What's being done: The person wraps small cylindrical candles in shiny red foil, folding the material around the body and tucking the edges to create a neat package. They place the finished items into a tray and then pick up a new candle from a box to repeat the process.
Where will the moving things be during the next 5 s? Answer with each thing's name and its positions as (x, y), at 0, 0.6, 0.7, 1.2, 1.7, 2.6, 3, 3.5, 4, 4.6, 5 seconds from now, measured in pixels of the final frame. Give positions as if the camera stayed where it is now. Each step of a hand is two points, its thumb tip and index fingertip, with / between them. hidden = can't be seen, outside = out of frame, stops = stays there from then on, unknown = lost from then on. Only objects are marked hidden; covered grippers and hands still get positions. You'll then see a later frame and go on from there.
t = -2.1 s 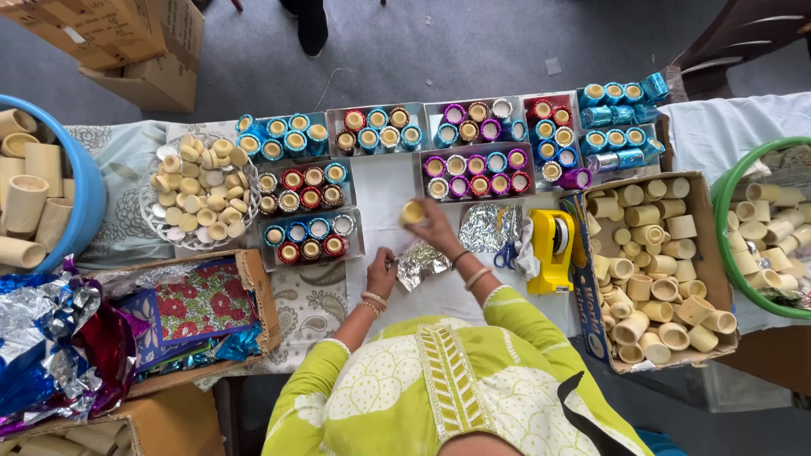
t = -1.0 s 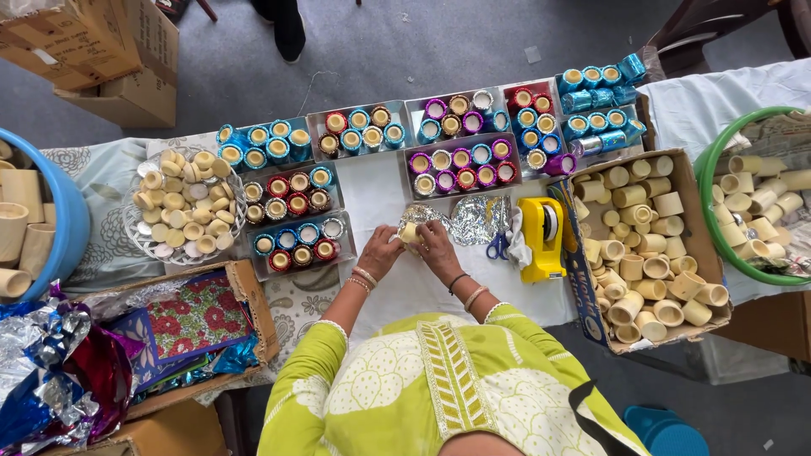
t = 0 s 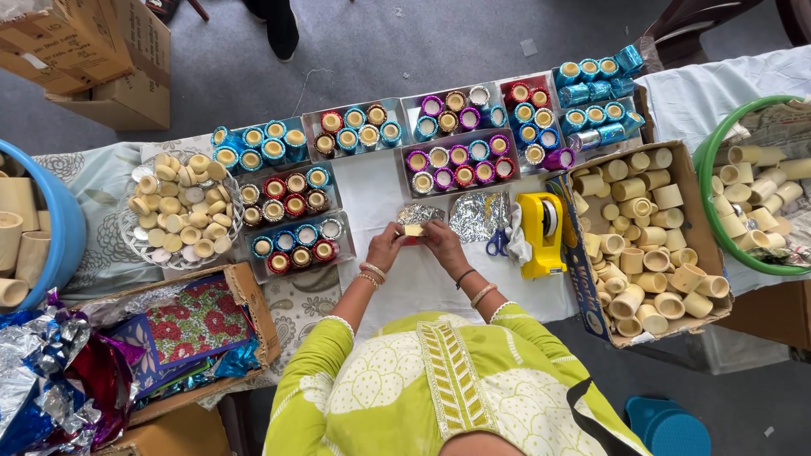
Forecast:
left hand: (405, 237)/(400, 231) (398, 239)/(394, 224) (393, 237)/(390, 224) (392, 239)/(390, 226) (407, 249)/(416, 236) (410, 242)/(420, 230) (413, 241)/(422, 231) (415, 237)/(421, 236) (413, 236)/(421, 236) (415, 227)/(419, 220) (416, 232)/(416, 226)
right hand: (419, 240)/(421, 228) (420, 235)/(427, 229) (420, 235)/(427, 229) (420, 235)/(427, 229) (422, 236)/(426, 225) (428, 248)/(435, 227) (428, 248)/(435, 231) (441, 227)/(442, 223) (424, 219)/(425, 214) (424, 229)/(423, 225) (430, 234)/(425, 230)

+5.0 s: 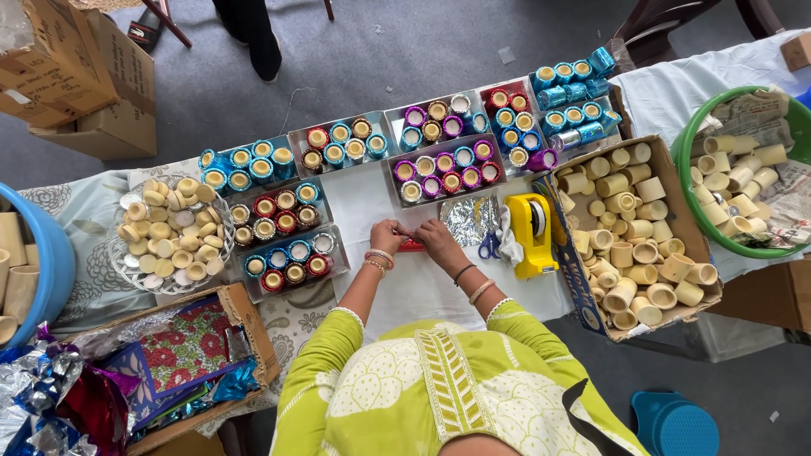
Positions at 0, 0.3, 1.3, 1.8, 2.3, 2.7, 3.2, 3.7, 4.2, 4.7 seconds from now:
red and silver foil sheet: (411, 242) (410, 241) (416, 239) stops
right hand: (421, 240)/(416, 236) (421, 247)/(415, 237) (423, 249)/(418, 240) (490, 236)/(493, 230) (553, 247)/(556, 249) (550, 249)/(554, 248) (553, 263)/(561, 264) (552, 269)/(554, 271) (485, 284)/(488, 281) (419, 232)/(419, 234)

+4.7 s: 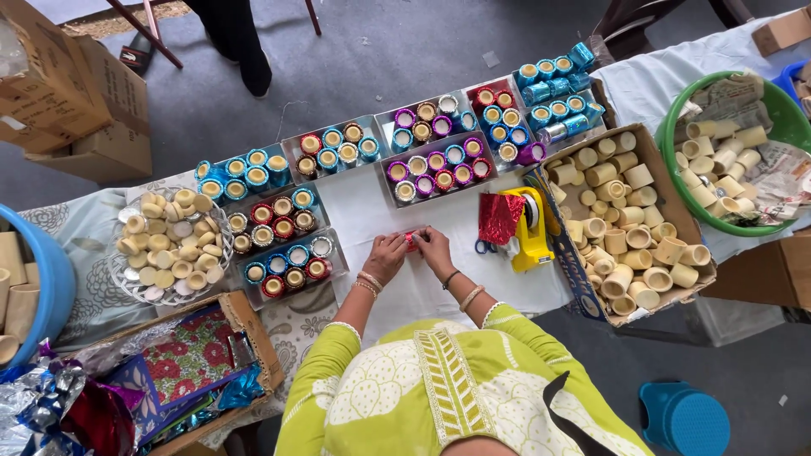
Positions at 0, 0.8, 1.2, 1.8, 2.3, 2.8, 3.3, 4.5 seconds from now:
left hand: (404, 253)/(407, 243) (404, 254)/(407, 245) (404, 254)/(408, 243) (402, 253)/(407, 243) (394, 249)/(392, 230) (396, 252)/(399, 243) stops
right hand: (413, 234)/(414, 236) (416, 235)/(423, 227) (434, 237)/(431, 233) (418, 248)/(415, 230) (414, 243)/(409, 237) (415, 244)/(409, 238) (495, 233)/(499, 224) (542, 264)/(547, 264)

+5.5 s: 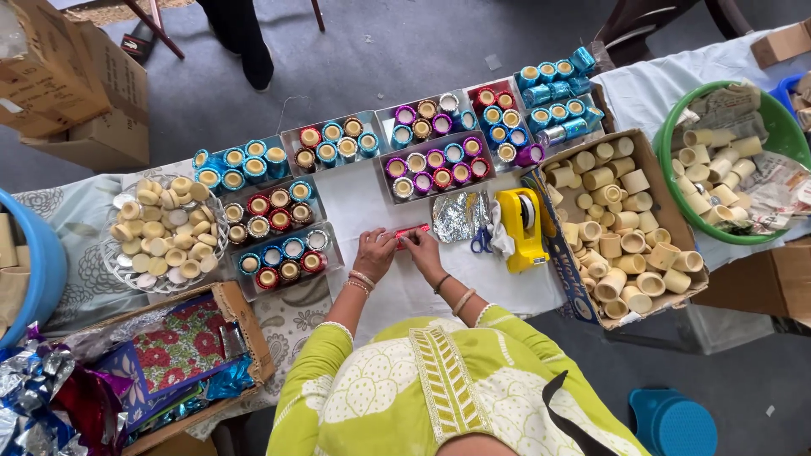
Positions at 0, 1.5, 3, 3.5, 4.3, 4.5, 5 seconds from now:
left hand: (395, 247)/(396, 241) (397, 248)/(401, 234) (410, 244)/(412, 228) (414, 243)/(412, 229) (414, 245)/(412, 232) stops
right hand: (401, 237)/(403, 238) (404, 241)/(416, 229) (419, 249)/(422, 225) (426, 239)/(425, 227) (432, 232)/(431, 222) (427, 251)/(433, 228) (424, 243)/(433, 229)

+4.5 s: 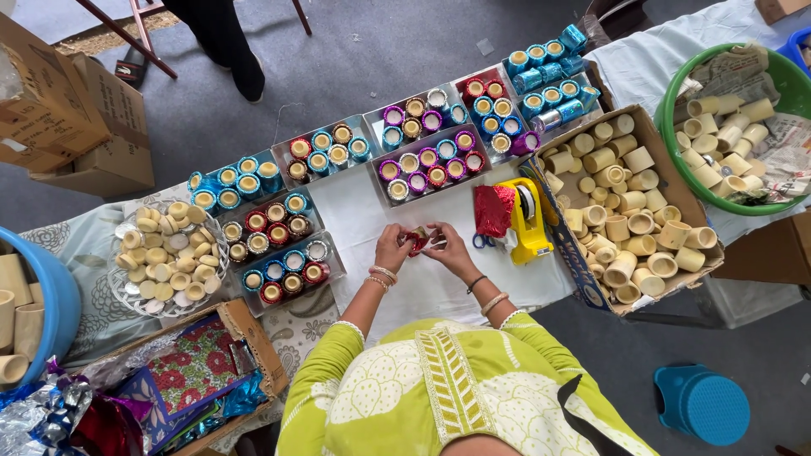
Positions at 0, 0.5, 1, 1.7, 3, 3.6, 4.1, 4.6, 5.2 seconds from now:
right hand: (423, 249)/(428, 225) (420, 241)/(427, 226) (421, 240)/(431, 226) (420, 241)/(423, 227) (416, 236)/(416, 225) (415, 236)/(420, 231) (415, 241)/(416, 236) (415, 236)/(410, 224) (415, 238)/(414, 234)

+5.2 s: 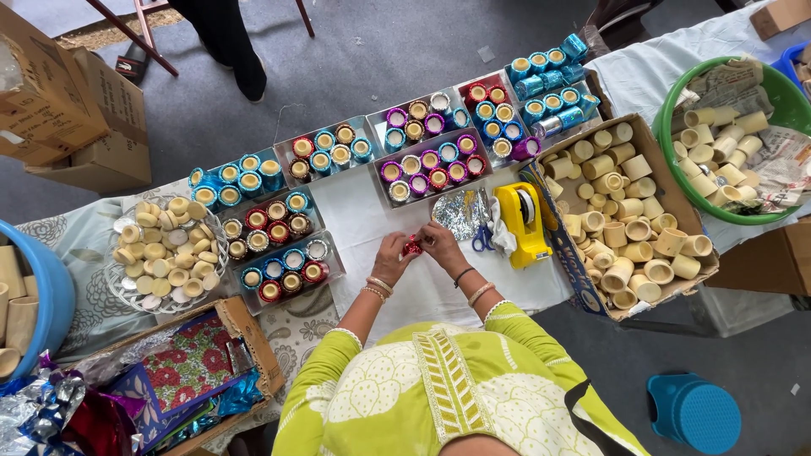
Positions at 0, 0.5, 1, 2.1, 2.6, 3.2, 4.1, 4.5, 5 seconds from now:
left hand: (417, 254)/(410, 239) (415, 253)/(412, 243) (413, 249)/(409, 233) (409, 242)/(409, 234) (411, 241)/(408, 235) (411, 240)/(408, 235) (402, 256)/(398, 249) stops
right hand: (419, 242)/(417, 237) (420, 242)/(418, 239) (419, 250)/(414, 230) (420, 251)/(426, 246) (421, 254)/(420, 248) (426, 265)/(414, 255) (419, 254)/(407, 243) (412, 252)/(405, 239) (411, 251)/(403, 232)

